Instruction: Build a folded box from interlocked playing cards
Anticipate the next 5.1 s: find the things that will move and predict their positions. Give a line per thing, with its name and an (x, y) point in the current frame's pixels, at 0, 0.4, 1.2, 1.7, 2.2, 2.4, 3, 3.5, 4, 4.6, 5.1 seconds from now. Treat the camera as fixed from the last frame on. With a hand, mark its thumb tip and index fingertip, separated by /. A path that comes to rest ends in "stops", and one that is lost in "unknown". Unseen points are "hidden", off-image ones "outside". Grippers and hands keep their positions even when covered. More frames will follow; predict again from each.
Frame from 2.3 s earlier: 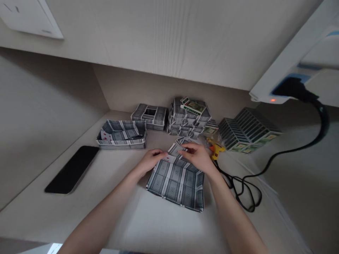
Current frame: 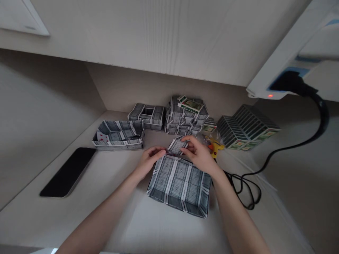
folded grey-backed playing card: (176, 147) (176, 147) (175, 147) (174, 149) (174, 151) (173, 152) (173, 154) (173, 153) (173, 156) (169, 158) (170, 161)
left hand: (165, 152)/(166, 150) (165, 152)/(166, 150) (165, 152)/(165, 154) (164, 151)/(165, 154) (166, 152)/(167, 149) (165, 151)/(167, 149) (165, 151)/(167, 152) (165, 150)/(166, 152) (165, 151)/(165, 154) (167, 157)/(169, 153) (166, 159)/(171, 158)
right hand: (184, 150)/(182, 143) (184, 151)/(182, 146) (183, 149)/(181, 146) (182, 150)/(180, 150) (184, 149)/(179, 150) (182, 152)/(177, 153) (178, 153)/(178, 154) (178, 152)/(176, 154) (172, 164)/(169, 155) (173, 161)/(170, 159) (173, 163)/(171, 161)

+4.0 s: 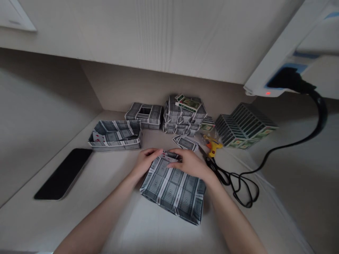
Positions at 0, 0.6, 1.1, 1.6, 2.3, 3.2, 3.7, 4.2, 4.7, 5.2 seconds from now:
open box woven from grey playing cards: (174, 188) (174, 188) (175, 190) (175, 190) (177, 193) stops
folded grey-backed playing card: (171, 155) (167, 157) (168, 161) (167, 162) (170, 162) (171, 163) stops
left hand: (163, 150)/(163, 153) (164, 157)/(167, 153) (164, 159)/(169, 157) (163, 158)/(165, 158) (161, 157)/(165, 158) (162, 158)/(167, 160) (163, 157)/(165, 159) (163, 158)/(165, 159) (163, 158)/(166, 160) (163, 159)/(168, 161)
right hand: (170, 163)/(166, 154) (171, 161)/(168, 158) (171, 162)/(169, 161) (172, 163)/(174, 163) (178, 164)/(177, 166) (177, 163)/(179, 165) (180, 163)/(182, 166) (180, 162)/(182, 166) (180, 163)/(181, 167) (178, 163)/(178, 167)

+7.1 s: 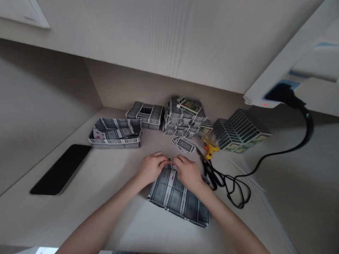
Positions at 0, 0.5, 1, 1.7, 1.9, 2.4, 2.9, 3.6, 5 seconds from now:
folded grey-backed playing card: (171, 165) (171, 165) (174, 165) (166, 161) (164, 161) (164, 161) (162, 161) (161, 161) hidden
left hand: (168, 161)/(170, 164) (167, 161)/(169, 165) (168, 162)/(170, 162) (157, 161)/(163, 159) (154, 161)/(162, 156) (163, 159)/(162, 161) (155, 158)/(155, 159) (154, 158)/(154, 158) (160, 161)/(161, 163)
right hand: (179, 166)/(174, 165) (178, 166)/(173, 166) (179, 167)/(175, 163) (171, 160)/(170, 161) (172, 161)/(171, 161) (170, 161)/(167, 161) (172, 161)/(171, 161) (172, 160)/(171, 161) (170, 160)/(167, 161)

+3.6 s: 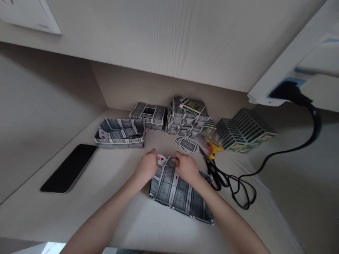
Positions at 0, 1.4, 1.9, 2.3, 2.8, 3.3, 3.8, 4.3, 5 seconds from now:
left hand: (157, 157)/(157, 158) (163, 160)/(165, 162) (162, 162)/(165, 164) (162, 159)/(168, 159) (162, 160)/(166, 160) (162, 162)/(166, 161) (165, 159)/(167, 160) (162, 162)/(165, 163) (163, 161)/(167, 163)

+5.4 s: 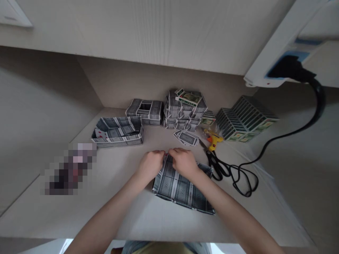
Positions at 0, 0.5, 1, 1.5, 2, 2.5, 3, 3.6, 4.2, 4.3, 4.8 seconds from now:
left hand: (161, 157)/(164, 159) (163, 156)/(165, 155) (162, 158)/(165, 160) (162, 157)/(165, 159) (162, 157)/(164, 160) (161, 158)/(164, 161) (164, 155)/(168, 155) (163, 158)/(169, 160) (164, 160)/(168, 150) (165, 160)/(170, 150) (168, 158)/(175, 155)
right hand: (175, 158)/(170, 157) (174, 157)/(169, 156) (174, 158)/(169, 157) (172, 158)/(169, 157) (171, 155)/(169, 156) (172, 156)/(168, 158) (174, 156)/(172, 155) (176, 157)/(172, 158) (175, 157)/(171, 157) (175, 157)/(170, 157) (194, 150)/(192, 152)

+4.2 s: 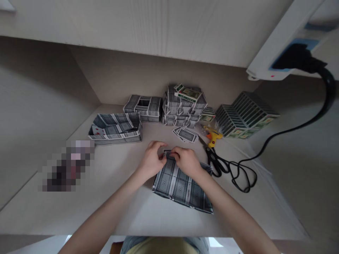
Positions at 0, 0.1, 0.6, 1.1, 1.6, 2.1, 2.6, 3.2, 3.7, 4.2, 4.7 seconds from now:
open box woven from grey playing cards: (182, 183) (182, 184) (182, 182) (179, 179) (176, 176) (178, 175) (177, 179) (177, 181) (179, 188) (178, 195) (178, 196)
yellow hot glue gun: (214, 136) (214, 136) (214, 136) (214, 136) (214, 136) (214, 136) (214, 136) (228, 129) (211, 146) (193, 157) (191, 158)
left hand: (163, 157)/(167, 147) (163, 157)/(168, 147) (167, 155)/(174, 152) (171, 152)/(171, 154) (169, 151)/(170, 152) (162, 148)/(166, 145) (162, 161)/(172, 153) (163, 160)/(172, 152) (166, 164)/(174, 148) (167, 166)/(176, 150) (166, 166)/(176, 151)
right hand: (174, 154)/(170, 154) (174, 154)/(169, 154) (193, 147)/(191, 148) (192, 143)/(189, 149) (194, 148)/(189, 154) (198, 146)/(193, 152) (209, 143)/(217, 144) (219, 144)/(220, 143) (206, 154)/(201, 146) (186, 163)/(184, 156) (185, 165)/(182, 157)

